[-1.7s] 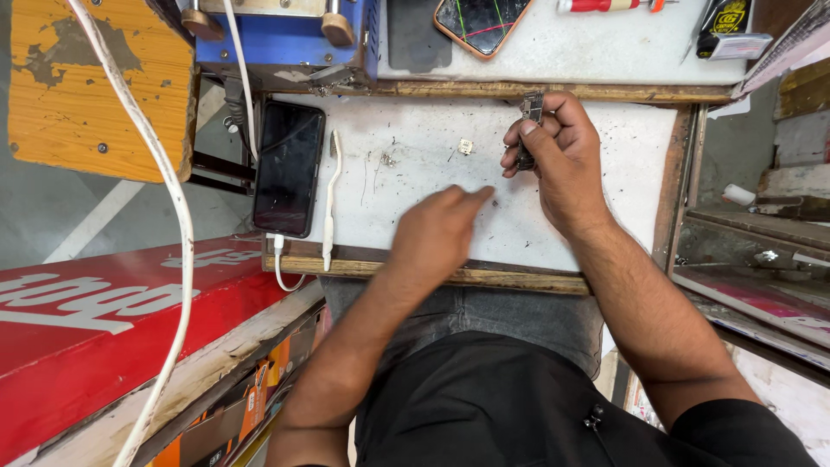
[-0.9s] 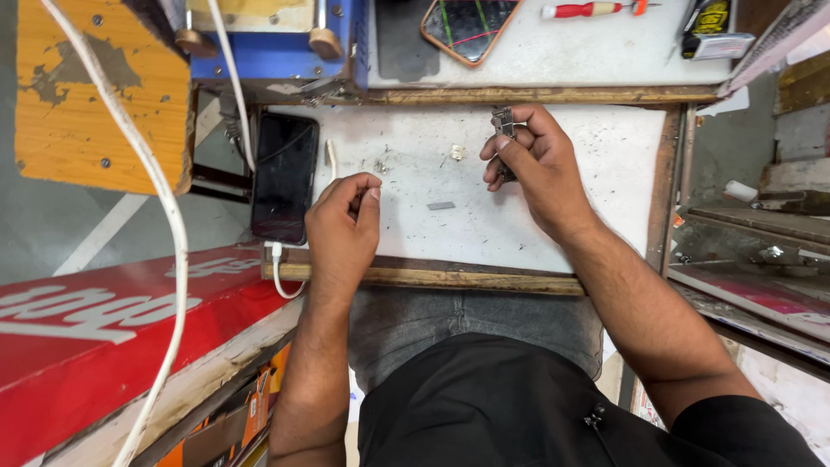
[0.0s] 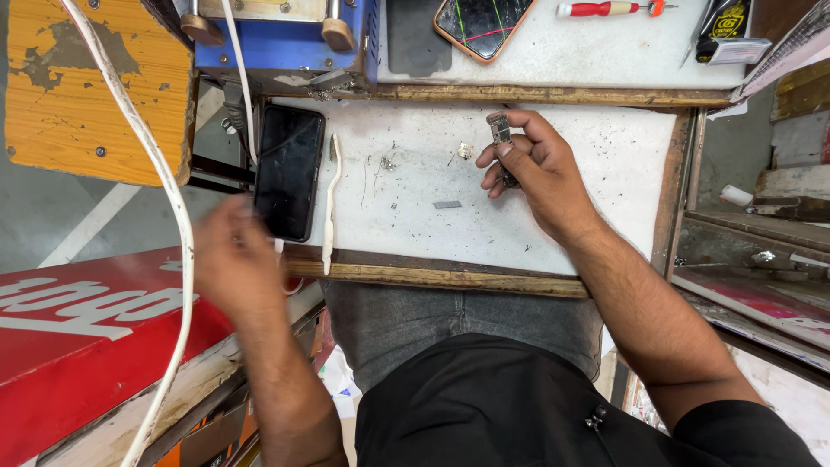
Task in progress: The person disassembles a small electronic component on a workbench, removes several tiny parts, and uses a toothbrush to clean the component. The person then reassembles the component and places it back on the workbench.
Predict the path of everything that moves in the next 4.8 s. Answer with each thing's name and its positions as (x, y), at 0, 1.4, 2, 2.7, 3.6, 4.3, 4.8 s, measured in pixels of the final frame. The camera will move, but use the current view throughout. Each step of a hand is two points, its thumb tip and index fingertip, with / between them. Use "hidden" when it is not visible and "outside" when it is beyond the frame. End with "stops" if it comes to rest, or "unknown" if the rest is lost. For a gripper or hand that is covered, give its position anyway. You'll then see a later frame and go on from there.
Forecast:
small phone circuit board: (502, 143) (498, 142) (515, 128) (496, 144) (517, 155) (520, 164) (518, 178)
white toothbrush: (331, 202) (331, 202) (331, 202) (331, 202) (327, 189) (495, 182) (503, 200)
left hand: (241, 214)/(239, 202) (411, 171)/(407, 159) (406, 283)/(410, 277) (386, 220)/(383, 224) (329, 211)/(314, 200) (464, 239)/(478, 195) (473, 244)/(497, 201)
right hand: (504, 144)/(494, 124) (503, 144)/(490, 114) (518, 132)/(511, 100) (516, 152)/(498, 98) (546, 112)/(518, 122) (550, 111)/(523, 143) (553, 117)/(506, 110)

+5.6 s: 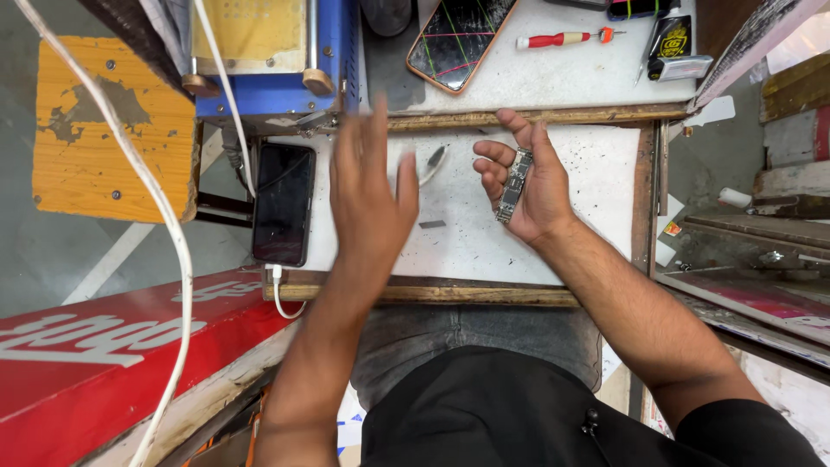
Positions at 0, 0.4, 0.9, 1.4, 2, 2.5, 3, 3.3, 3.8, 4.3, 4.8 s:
small phone circuit board: (514, 187) (512, 180) (503, 194) (498, 197) (495, 200) (496, 193) (505, 192) (510, 196) (518, 190) (515, 194) (513, 202)
white toothbrush: (423, 179) (423, 179) (423, 179) (423, 179) (423, 179) (423, 179) (423, 179) (417, 205) (490, 234) (497, 221) (499, 220)
clear plastic spray bottle: hidden outside (430, 280) (466, 256) (471, 242) (431, 120) outside outside stops
left hand: (410, 155)/(380, 96) (421, 3)/outside (436, 274)/(413, 201) (478, 253)/(480, 211) (478, 240)/(481, 197) (463, 127)/(437, 60) outside (412, 215)/(399, 189) (469, 280)/(472, 238) (484, 281)/(487, 236) (482, 270)/(489, 220)
right hand: (546, 120)/(503, 115) (544, 113)/(499, 104) (538, 126)/(484, 121) (539, 129)/(474, 123) (539, 130)/(469, 125) (539, 124)/(477, 116) (536, 121)/(482, 111) (540, 127)/(489, 113) (552, 125)/(508, 112) (545, 130)/(514, 124) (550, 132)/(493, 125)

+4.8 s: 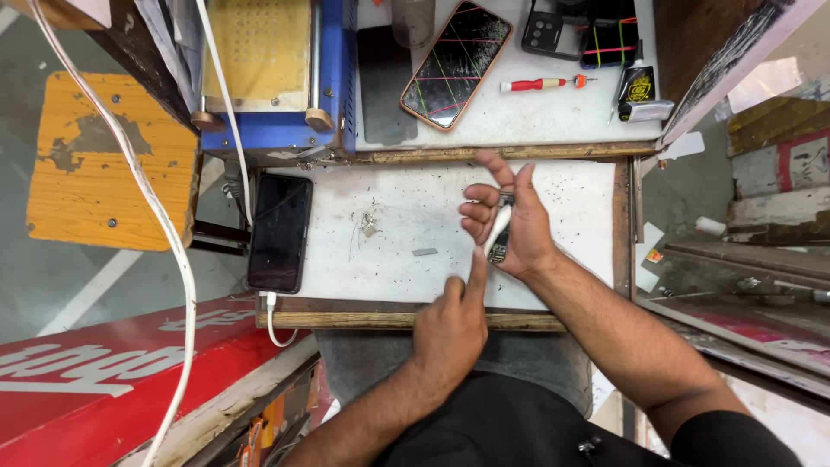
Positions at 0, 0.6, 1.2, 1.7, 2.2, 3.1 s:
small phone circuit board: (501, 230) (497, 230) (517, 211) (531, 208) (518, 219) (501, 231)
white toothbrush: (488, 246) (483, 228) (493, 255) (497, 265) (490, 256) (485, 264)
left hand: (473, 296)/(479, 247) (473, 296)/(478, 246) (483, 311)/(487, 263) (485, 309)/(491, 260) (479, 300)/(486, 251) (469, 305)/(474, 254)
right hand: (534, 165)/(481, 157) (531, 165)/(478, 155) (552, 155)/(509, 150) (563, 152)/(524, 152) (552, 155)/(512, 157) (537, 164)/(473, 151)

